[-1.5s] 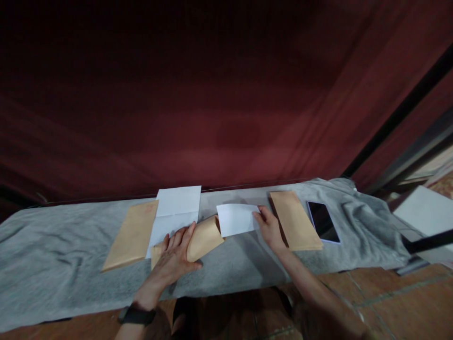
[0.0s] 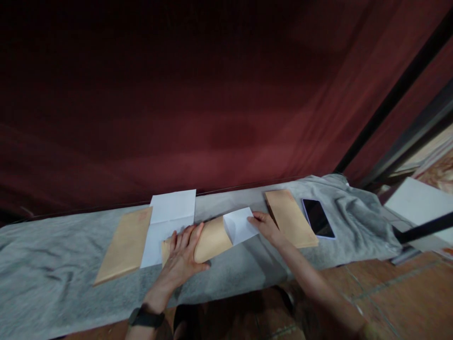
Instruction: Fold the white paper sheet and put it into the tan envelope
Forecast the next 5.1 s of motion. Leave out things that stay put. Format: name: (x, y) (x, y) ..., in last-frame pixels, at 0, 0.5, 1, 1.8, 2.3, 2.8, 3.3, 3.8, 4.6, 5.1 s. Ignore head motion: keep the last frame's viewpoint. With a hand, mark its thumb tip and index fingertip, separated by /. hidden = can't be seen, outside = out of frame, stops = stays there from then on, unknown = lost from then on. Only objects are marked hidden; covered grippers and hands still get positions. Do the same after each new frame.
tan envelope: (204, 242) (217, 239) (221, 237) (221, 223) (233, 229) (234, 232) (231, 233) (231, 229) stops
left hand: (202, 260)/(201, 225) (215, 256)/(215, 222) (218, 254)/(218, 222) (230, 239)/(225, 235) (227, 243)/(225, 231) (231, 234)/(228, 220) (238, 222)/(237, 209) (248, 246)/(247, 228) (234, 256)/(234, 239) (230, 255)/(225, 238)
right hand: (247, 218)/(250, 226) (238, 226)/(236, 229) (238, 228)/(238, 216) (243, 229)/(242, 223) (250, 234)/(247, 232) (250, 241)/(247, 231) (249, 242)/(247, 233) (254, 238)/(247, 234) (246, 246)/(237, 240) (243, 269)/(243, 244)

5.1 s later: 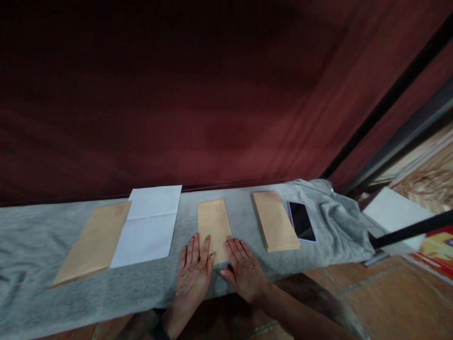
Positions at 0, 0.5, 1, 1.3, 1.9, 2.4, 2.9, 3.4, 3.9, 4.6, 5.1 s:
tan envelope: (214, 230) (214, 228) (228, 216) (222, 223) (215, 224) (216, 233) stops
left hand: (210, 257)/(208, 238) (213, 248)/(194, 227) (224, 242)/(223, 240) (218, 244)/(215, 248) (213, 243)/(212, 243) (212, 259)/(206, 244) (223, 241)/(225, 227) (227, 213)/(226, 202) (230, 244)/(233, 227) (229, 292)/(233, 266) (228, 292)/(235, 265)
right hand: (223, 272)/(225, 245) (218, 265)/(226, 240) (232, 235)/(222, 253) (224, 251)/(219, 290) (233, 249)/(221, 237) (219, 272)/(211, 255) (213, 282)/(213, 258) (215, 291)/(212, 258) (227, 262)/(221, 272) (228, 250)/(220, 243) (217, 219)/(218, 208)

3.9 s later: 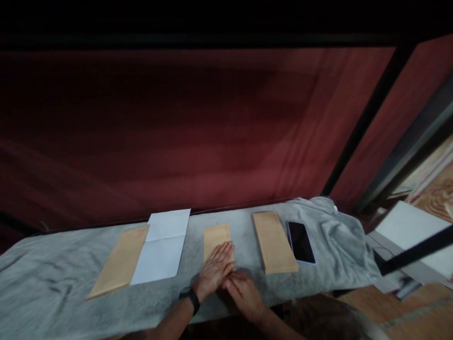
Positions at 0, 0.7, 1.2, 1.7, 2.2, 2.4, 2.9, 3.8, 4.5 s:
left hand: (232, 265)/(235, 248) (230, 313)/(234, 286) (229, 313)/(235, 286) (229, 314)/(234, 287) (228, 260)/(230, 243) (232, 244)/(232, 229) (225, 286)/(230, 267) (227, 288)/(233, 271) (213, 261)/(222, 265)
right hand: (226, 281)/(222, 292) (229, 270)/(223, 263) (221, 239)/(222, 228) (226, 271)/(223, 255) (228, 303)/(225, 279) (228, 303)/(226, 278) (230, 301)/(226, 280) (238, 283)/(230, 272) (229, 274)/(227, 257)

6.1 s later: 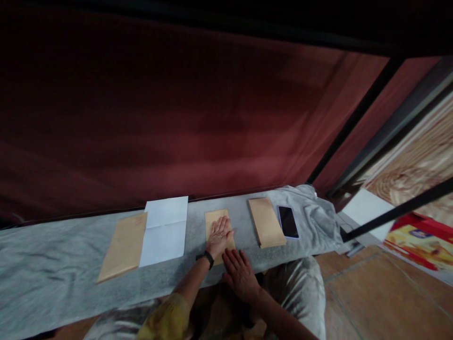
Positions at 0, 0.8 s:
left hand: (230, 233)/(231, 222) (222, 279)/(224, 257)
right hand: (225, 275)/(223, 257) (233, 267)/(231, 251)

